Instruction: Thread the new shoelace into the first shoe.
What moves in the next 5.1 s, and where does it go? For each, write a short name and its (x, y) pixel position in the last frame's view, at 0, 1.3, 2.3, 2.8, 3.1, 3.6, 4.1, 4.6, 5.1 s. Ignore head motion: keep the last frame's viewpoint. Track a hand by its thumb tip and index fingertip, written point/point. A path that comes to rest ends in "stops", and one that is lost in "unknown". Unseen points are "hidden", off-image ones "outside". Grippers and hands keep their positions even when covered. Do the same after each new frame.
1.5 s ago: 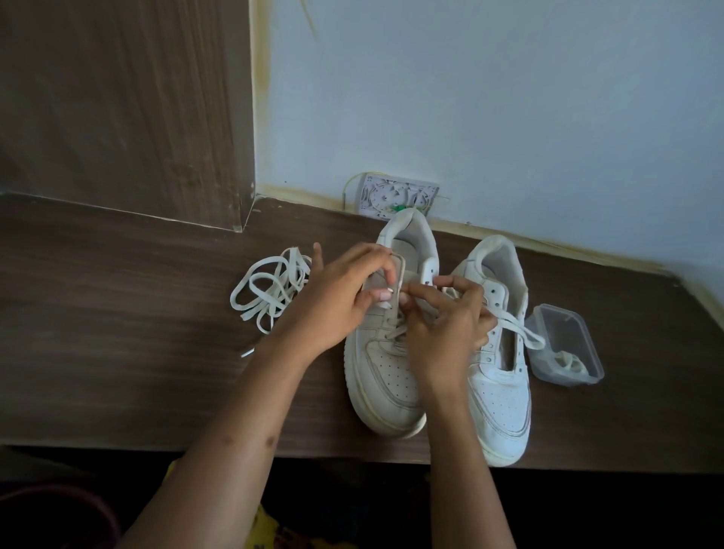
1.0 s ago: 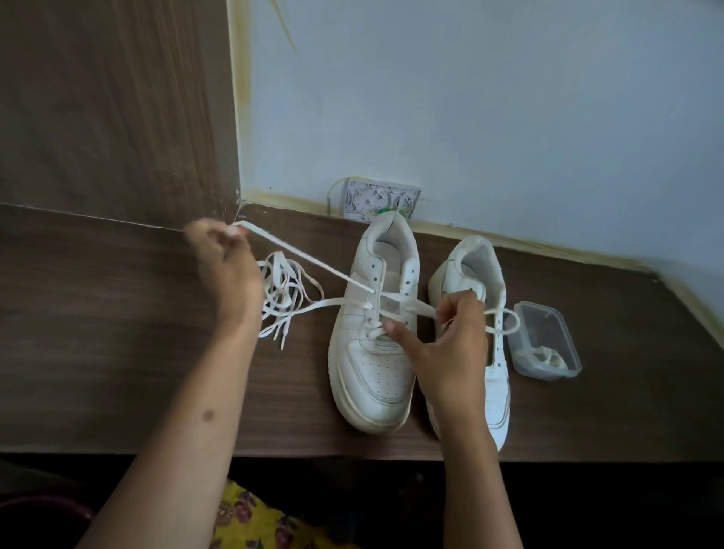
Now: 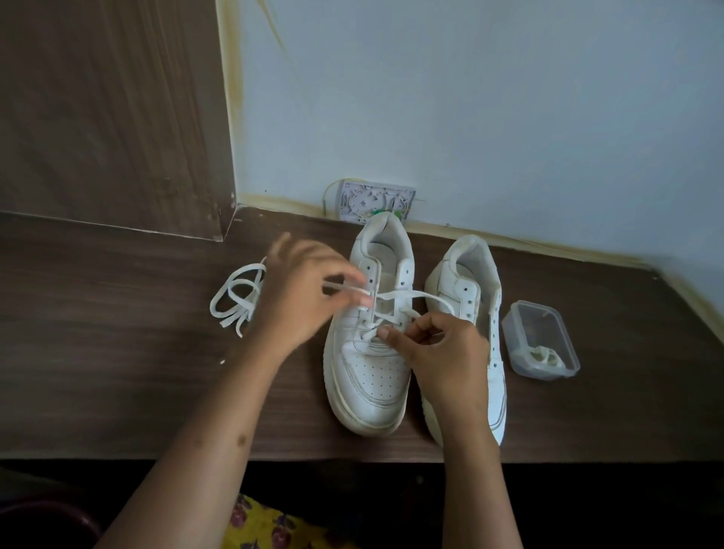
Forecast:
white shoelace: (362, 294) (354, 309) (370, 314) (374, 293) (388, 330) (368, 289) (356, 289) (380, 305) (375, 294)
left hand: (378, 292)/(369, 279) (354, 335)/(356, 240) (395, 317)/(366, 310) (335, 242)/(328, 236) (390, 308)/(407, 257) (319, 239)/(329, 243) (251, 228)/(253, 215) (392, 280)/(392, 276) (382, 291)/(383, 290)
right hand: (378, 327)/(404, 341) (377, 328)/(402, 339) (383, 325)/(378, 315) (413, 337)/(404, 337) (457, 322)/(436, 325) (434, 323)/(421, 341) (431, 315)/(429, 324) (421, 283)/(421, 281) (414, 303)/(409, 297)

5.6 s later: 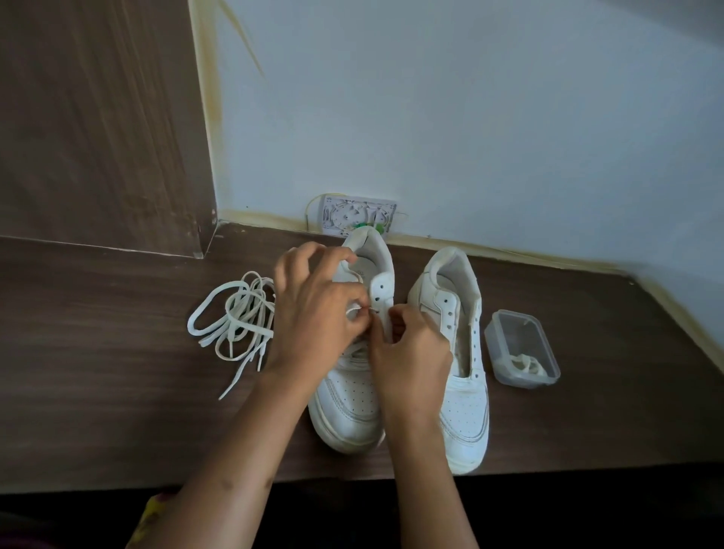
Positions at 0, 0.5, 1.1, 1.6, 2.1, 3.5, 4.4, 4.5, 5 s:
white shoelace: (364, 310) (361, 303) (363, 334) (365, 334) (367, 313) (372, 312) (357, 315) (361, 307) (376, 314)
left hand: (363, 319)/(364, 312) (360, 306)/(354, 302) (374, 307)/(372, 298) (378, 306)/(378, 300) (344, 283)/(363, 269) (346, 301)/(354, 270) (347, 266)/(350, 265) (301, 252)/(307, 256) (385, 301)/(384, 302)
right hand: (376, 312)/(388, 312) (372, 309)/(378, 319) (389, 310)/(380, 315) (386, 299)/(385, 303) (420, 291)/(423, 280) (484, 302)/(488, 300) (354, 335)/(341, 340) (389, 335)/(376, 340) (398, 315)/(382, 320)

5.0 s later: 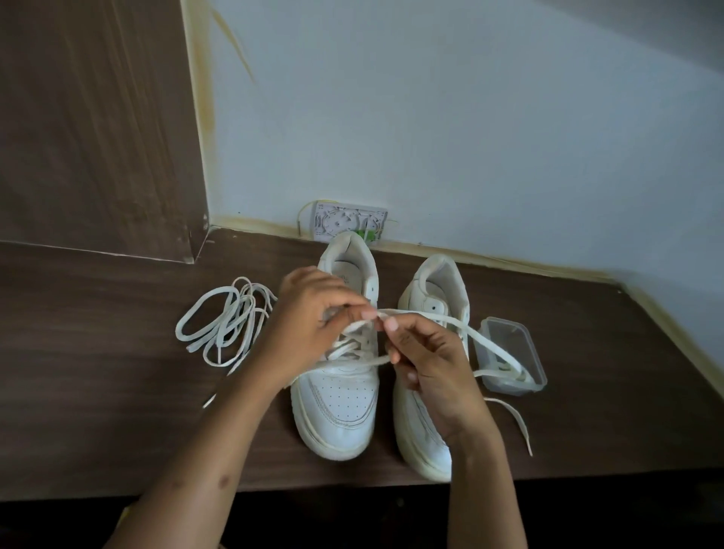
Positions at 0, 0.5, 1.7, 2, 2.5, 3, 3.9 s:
white shoelace: (368, 323) (363, 310) (352, 314) (346, 311) (350, 343) (372, 316) (367, 319)
left hand: (376, 310)/(376, 310) (250, 236)/(262, 249) (357, 304)/(359, 299) (363, 306)/(363, 300) (371, 311)/(375, 303) (349, 290)/(366, 280) (344, 300)/(351, 288)
right hand: (389, 324)/(374, 329) (401, 327)/(398, 336) (366, 309)/(383, 300) (367, 314)/(391, 304) (389, 312)/(383, 306) (434, 321)/(424, 315) (404, 318)/(394, 310)

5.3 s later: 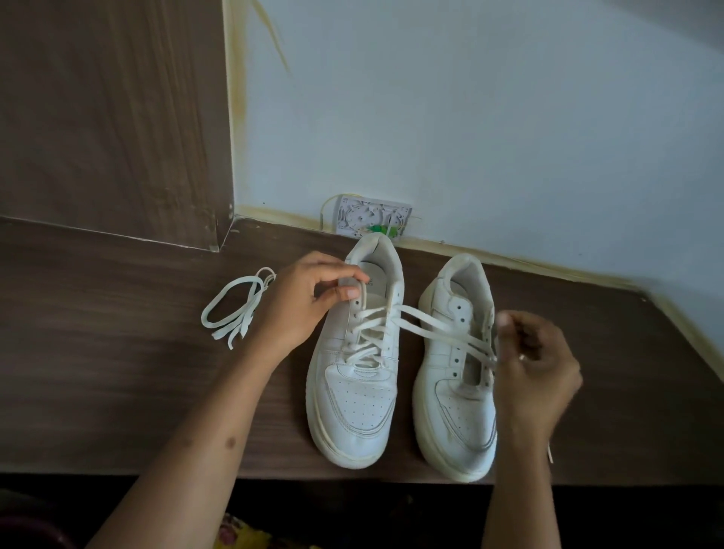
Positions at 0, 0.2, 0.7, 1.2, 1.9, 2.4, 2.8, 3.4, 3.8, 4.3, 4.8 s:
white shoelace: (402, 317) (401, 317) (415, 316) (431, 310) (407, 313) (442, 326) (370, 314) (378, 311) (363, 305) (369, 311) (365, 304)
left hand: (359, 290)/(369, 277) (360, 290)/(369, 277) (370, 273)/(373, 286) (415, 327)/(427, 291) (359, 293)/(367, 284) (332, 305)/(376, 286) (344, 302)/(362, 292) (359, 306)/(356, 301) (248, 231)/(251, 231) (366, 301)/(353, 298) (235, 230)/(226, 229)
right hand: (502, 313)/(503, 314) (410, 335)/(408, 317) (419, 353)/(402, 339) (436, 309)/(504, 242) (506, 311)/(527, 325) (365, 313)/(363, 289) (390, 305)/(383, 296) (374, 306)/(393, 294) (366, 340)/(389, 359) (372, 336)/(384, 334) (372, 331)/(382, 324)

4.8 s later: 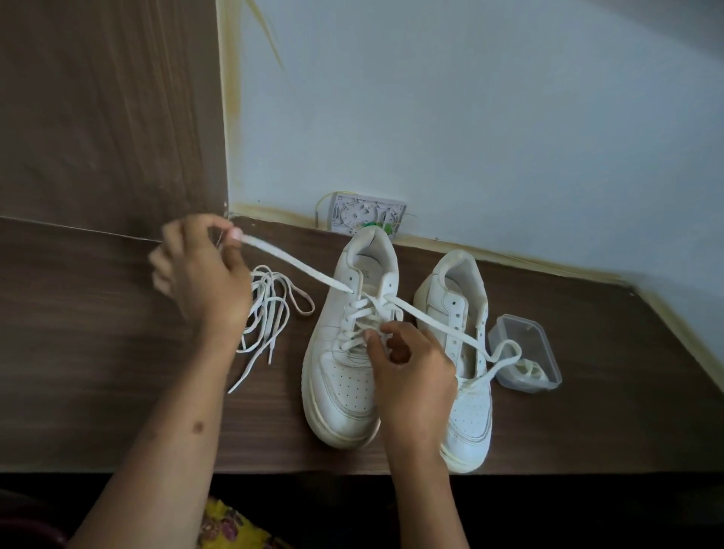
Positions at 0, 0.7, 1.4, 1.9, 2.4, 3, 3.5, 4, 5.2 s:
white shoelace: (362, 301) (359, 300) (366, 317) (425, 294) (390, 296) (373, 305) (362, 306) (357, 307) (352, 299)
left hand: (232, 229)/(223, 228) (264, 233)/(261, 239) (315, 245)/(310, 236) (413, 335)/(404, 331) (361, 280)/(362, 292) (340, 284)/(372, 261) (352, 294)/(365, 282) (352, 293)/(368, 278) (282, 235)/(267, 225)
right hand: (370, 328)/(380, 321) (369, 330)/(376, 333) (375, 363)/(395, 379) (424, 303)/(479, 242) (505, 321)/(519, 315) (397, 304)/(395, 288) (392, 305)/(376, 280) (373, 300)/(382, 272) (367, 335)/(388, 357)

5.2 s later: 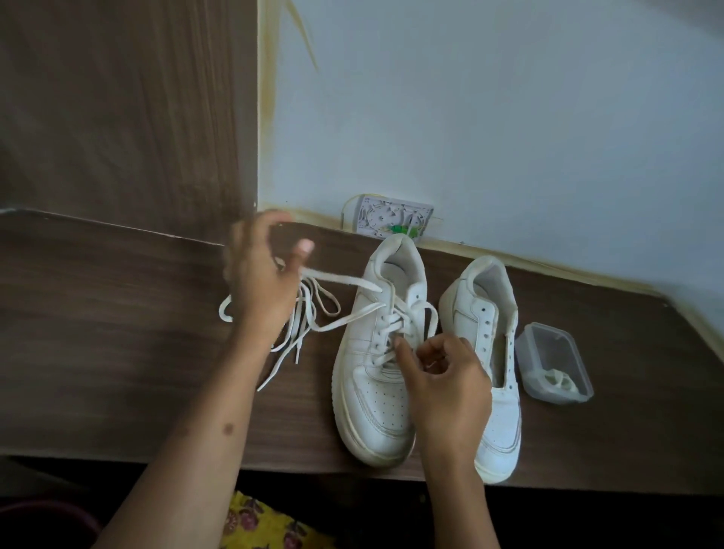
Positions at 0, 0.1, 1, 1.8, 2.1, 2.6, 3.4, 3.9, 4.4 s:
white shoelace: (379, 300) (379, 304) (378, 300) (385, 315) (374, 295) (396, 339) (370, 299) (397, 298) (380, 285)
left hand: (312, 235)/(297, 224) (372, 270)/(364, 260) (344, 250)/(341, 257) (402, 304)/(390, 219) (341, 254)/(333, 209) (428, 316)/(431, 295) (368, 254)/(369, 251) (391, 291)/(394, 297) (373, 270)/(377, 275)
right hand: (394, 337)/(415, 359) (394, 335)/(416, 356) (396, 329)/(421, 349) (371, 350)/(369, 323) (411, 345)/(406, 344) (426, 322)/(411, 321) (420, 311)/(422, 299) (384, 297)/(427, 260) (370, 296)/(375, 271)

